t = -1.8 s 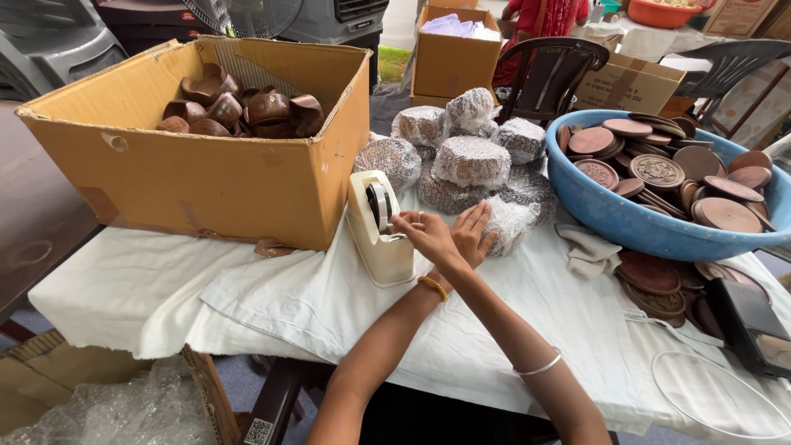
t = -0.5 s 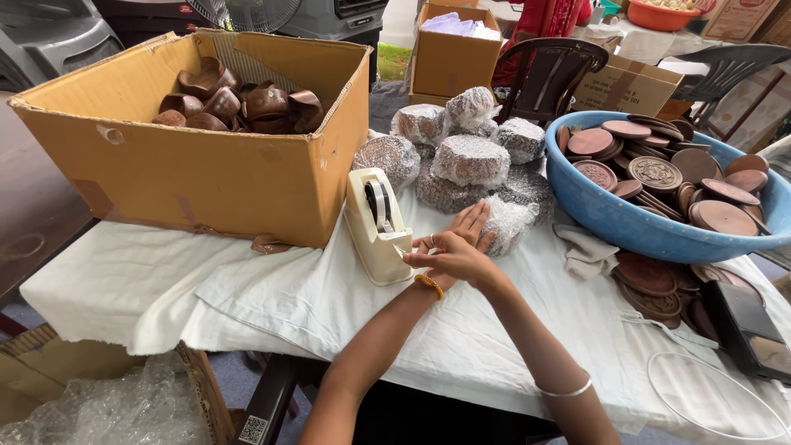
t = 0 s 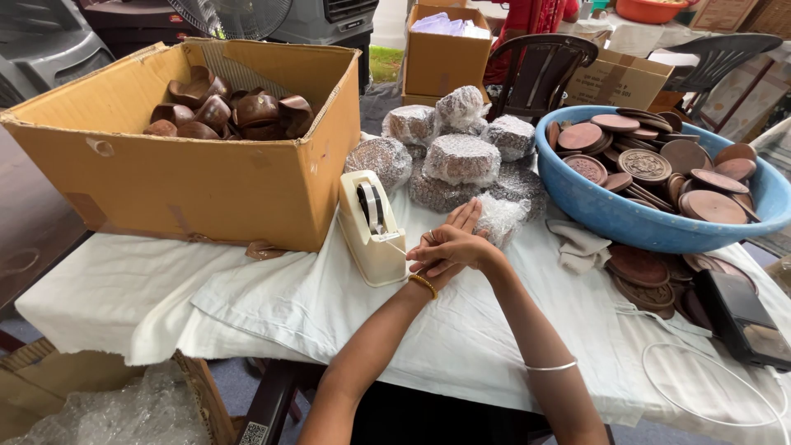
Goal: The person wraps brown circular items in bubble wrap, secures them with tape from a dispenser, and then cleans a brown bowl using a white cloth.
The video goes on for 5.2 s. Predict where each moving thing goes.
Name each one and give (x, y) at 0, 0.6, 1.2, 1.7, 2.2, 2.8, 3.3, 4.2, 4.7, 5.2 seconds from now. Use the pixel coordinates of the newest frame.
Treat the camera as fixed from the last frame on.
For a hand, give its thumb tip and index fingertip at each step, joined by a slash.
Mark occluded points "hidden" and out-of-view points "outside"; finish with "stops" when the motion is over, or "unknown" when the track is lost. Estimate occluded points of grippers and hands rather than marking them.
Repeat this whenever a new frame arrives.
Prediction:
left hand: (476, 232)/(474, 200) (485, 234)/(478, 206) (485, 233)/(479, 202) (487, 235)/(474, 198) (490, 234)/(480, 198) (489, 236)/(481, 200) (488, 233)/(479, 200) (487, 236)/(480, 206) (481, 223)/(483, 210) (480, 228)/(487, 211)
right hand: (439, 235)/(469, 202) (471, 200)/(483, 209) (483, 197)/(504, 211) (485, 202)/(513, 217) (490, 208)/(529, 230) (498, 209)/(515, 238) (518, 232)/(516, 233) (517, 218)/(514, 224) (517, 207)/(514, 212) (501, 223)/(514, 211)

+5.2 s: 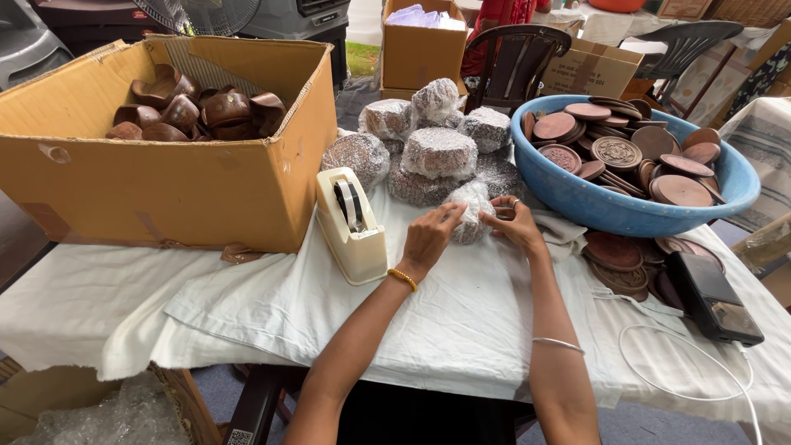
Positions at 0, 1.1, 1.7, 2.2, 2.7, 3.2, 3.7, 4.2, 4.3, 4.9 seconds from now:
left hand: (460, 221)/(466, 204) (466, 233)/(473, 214) (467, 233)/(475, 217) (467, 236)/(476, 213) (467, 236)/(463, 205) (467, 239)/(477, 218) (467, 243)/(476, 221) (469, 243)/(475, 218) (471, 242)/(471, 211) (454, 217)/(429, 198)
right hand: (480, 215)/(493, 203) (373, 218)/(379, 216) (368, 214)/(367, 221) (381, 249)/(400, 246) (426, 219)/(421, 218) (479, 205)/(486, 218) (476, 213)/(495, 222) (486, 213)/(493, 224) (489, 215)/(492, 224) (503, 203)/(497, 216)

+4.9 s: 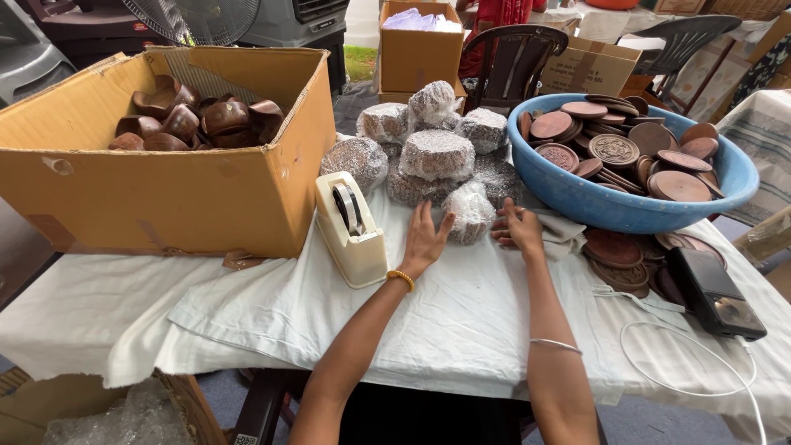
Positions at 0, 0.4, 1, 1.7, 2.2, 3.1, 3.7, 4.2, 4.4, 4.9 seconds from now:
bubble-wrapped round bundle: (468, 211) (463, 213) (456, 225) (461, 228) (474, 231) (465, 205) (518, 171) (506, 170) (503, 161) (495, 154)
left hand: (455, 217)/(429, 199) (453, 216)/(437, 212) (464, 227)/(448, 195) (472, 239)/(453, 196) (462, 244)/(473, 206) (474, 236)/(491, 220) (477, 253)/(483, 244) stops
right hand: (503, 201)/(497, 214) (481, 207)/(488, 211) (457, 209)/(462, 191) (476, 200)/(475, 211) (475, 212)/(478, 197) (488, 201)/(475, 204) (545, 178)/(527, 169) (523, 167)/(513, 164) (519, 151)/(513, 156) (512, 139)/(514, 159)

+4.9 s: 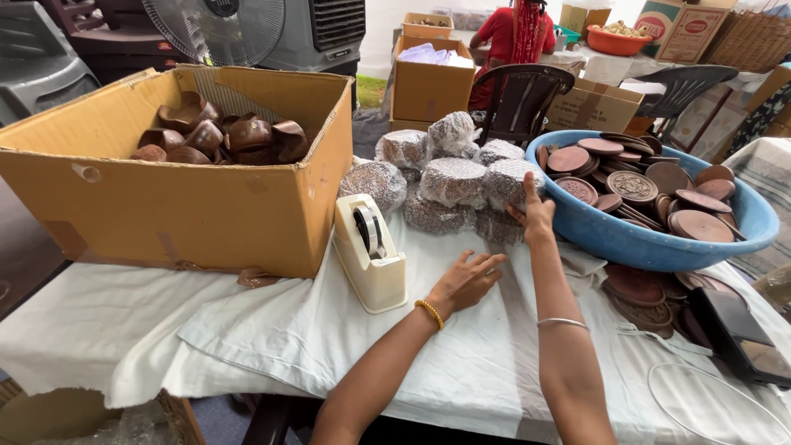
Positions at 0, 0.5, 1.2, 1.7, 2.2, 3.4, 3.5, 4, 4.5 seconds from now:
left hand: (488, 281)/(494, 275) (488, 279)/(494, 273) (486, 279)/(491, 273) (487, 280)/(489, 273) (486, 281)/(485, 274) (274, 134)/(277, 120) (242, 175)/(242, 157) (247, 237)/(233, 243) (242, 218)/(250, 206)
right hand: (529, 172)/(528, 192) (522, 180)/(541, 201) (508, 205)/(505, 180) (508, 216)/(506, 173) (492, 229)/(506, 191) (471, 280)/(467, 274) (469, 293)/(462, 284) (474, 327)/(477, 321) (490, 309)/(493, 306)

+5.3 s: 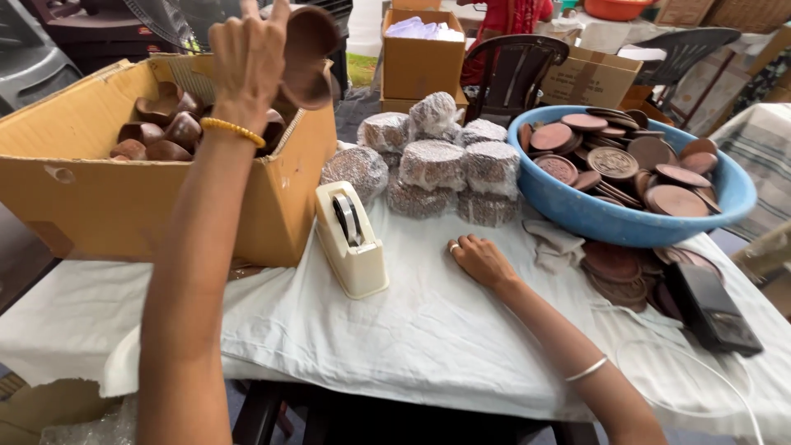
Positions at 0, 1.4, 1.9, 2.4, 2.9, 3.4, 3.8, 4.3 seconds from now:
brown wooden bowl: (307, 58) (433, 235) (425, 247) (438, 237) (445, 245) (458, 241) (446, 245) (438, 249)
small white cloth: (555, 246) (488, 216) (427, 220) (455, 207) (453, 212) (499, 204) (443, 216) (418, 228)
left hand: (269, 21)/(272, 9) (430, 260)/(424, 245) (423, 229)/(431, 229) (420, 216)/(424, 227) (434, 223)/(438, 231) (463, 272)/(456, 226) (459, 264)/(452, 233) (449, 261)/(445, 230)
right hand: (460, 252)/(454, 245) (481, 219)/(499, 205) (429, 241)/(422, 217) (454, 226)/(459, 206) (462, 223)/(461, 203) (492, 211)/(517, 206) (456, 231)/(466, 229) (438, 235)/(425, 218)

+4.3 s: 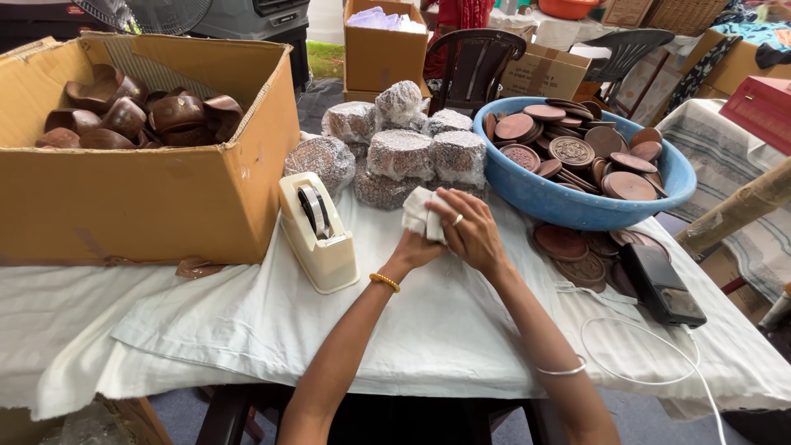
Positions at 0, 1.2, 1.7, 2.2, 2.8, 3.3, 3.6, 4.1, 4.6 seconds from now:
brown wooden bowl: (440, 235) (449, 214) (439, 229) (454, 223) (447, 224) (442, 233) (435, 232) (451, 226) (442, 234)
small white cloth: (423, 213) (470, 220) (431, 206) (467, 192) (452, 193) (443, 201) (427, 203) (466, 194) (436, 212)
right hand: (443, 220)/(430, 203) (477, 200)/(463, 197) (432, 229)/(423, 207) (483, 203)/(471, 206) (465, 205)/(452, 192) (459, 215)/(453, 197) (433, 224)/(427, 204) (483, 201)/(469, 200) (446, 218)/(439, 201)

